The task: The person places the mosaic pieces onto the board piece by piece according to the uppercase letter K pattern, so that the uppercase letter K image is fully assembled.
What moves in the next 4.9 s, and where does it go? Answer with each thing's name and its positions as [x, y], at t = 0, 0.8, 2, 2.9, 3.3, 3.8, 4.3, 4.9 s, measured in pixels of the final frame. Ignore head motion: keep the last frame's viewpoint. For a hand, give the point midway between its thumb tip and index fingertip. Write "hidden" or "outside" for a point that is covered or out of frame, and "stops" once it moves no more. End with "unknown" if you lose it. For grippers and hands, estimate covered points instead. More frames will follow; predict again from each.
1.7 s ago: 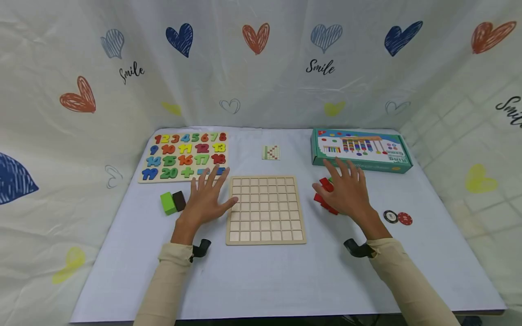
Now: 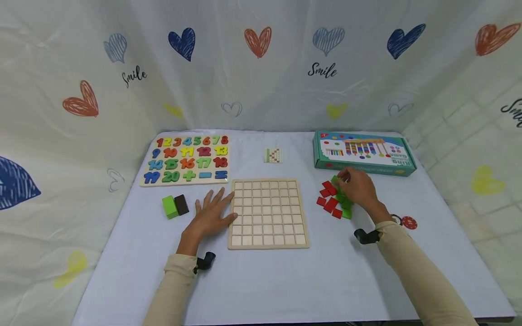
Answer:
green square mosaic tile: [335, 180] [255, 182] [248, 186] stops
right hand: [345, 179] [264, 181] [256, 184] [340, 186] [353, 194] [352, 192] stops

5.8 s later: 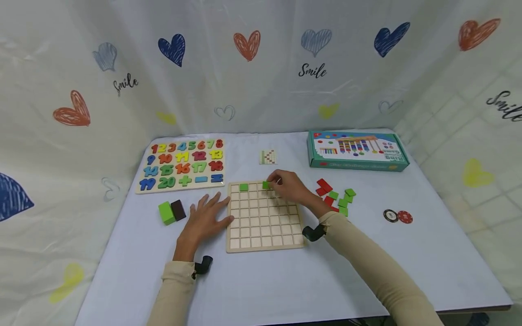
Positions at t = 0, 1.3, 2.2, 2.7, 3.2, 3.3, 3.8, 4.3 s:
green square mosaic tile: [266, 185] [243, 194] stops
right hand: [275, 183] [250, 193] [264, 186] [335, 186] [355, 191] [355, 190] [358, 191] [359, 192]

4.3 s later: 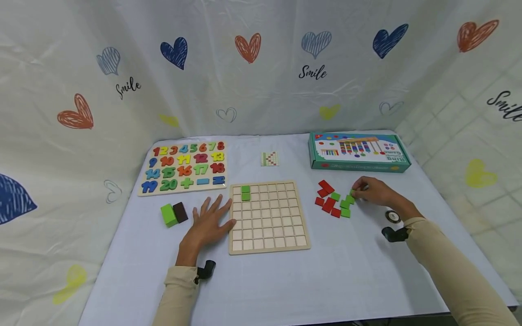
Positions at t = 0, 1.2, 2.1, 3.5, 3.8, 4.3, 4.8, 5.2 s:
green square mosaic tile: [353, 193] [309, 189] [245, 205] stops
right hand: [360, 193] [315, 188] [253, 205] [302, 189] [335, 190] [342, 196] [345, 197] [347, 197]

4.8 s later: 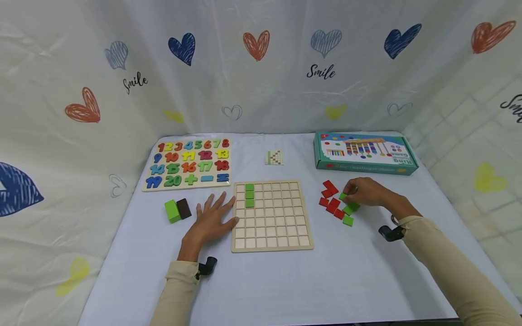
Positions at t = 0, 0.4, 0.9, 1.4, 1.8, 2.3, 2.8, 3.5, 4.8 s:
green square mosaic tile: [343, 197] [343, 197] [344, 196] [341, 190] [302, 191] [252, 208] [249, 213] stops
right hand: [351, 199] [352, 199] [353, 199] [349, 191] [312, 191] [262, 208] [257, 213] [256, 214] [361, 203]

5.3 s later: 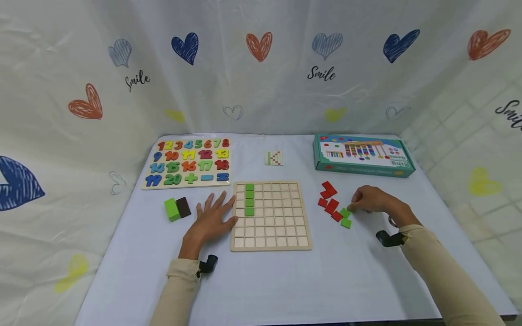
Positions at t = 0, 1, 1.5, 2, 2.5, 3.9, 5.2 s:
green square mosaic tile: [351, 208] [342, 195] [290, 200] [249, 219] [248, 220] [251, 215] [251, 215]
right hand: [359, 207] [348, 196] [298, 201] [258, 218] [256, 223] [340, 204] [355, 212]

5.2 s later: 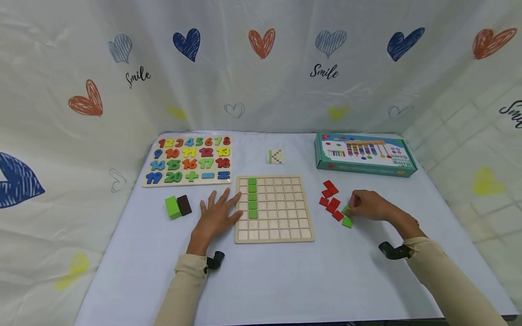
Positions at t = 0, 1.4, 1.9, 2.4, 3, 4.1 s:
green square mosaic tile: [346, 210] [251, 223] stops
right hand: [356, 212] [260, 225] [259, 226] [261, 224] [322, 215] [355, 222]

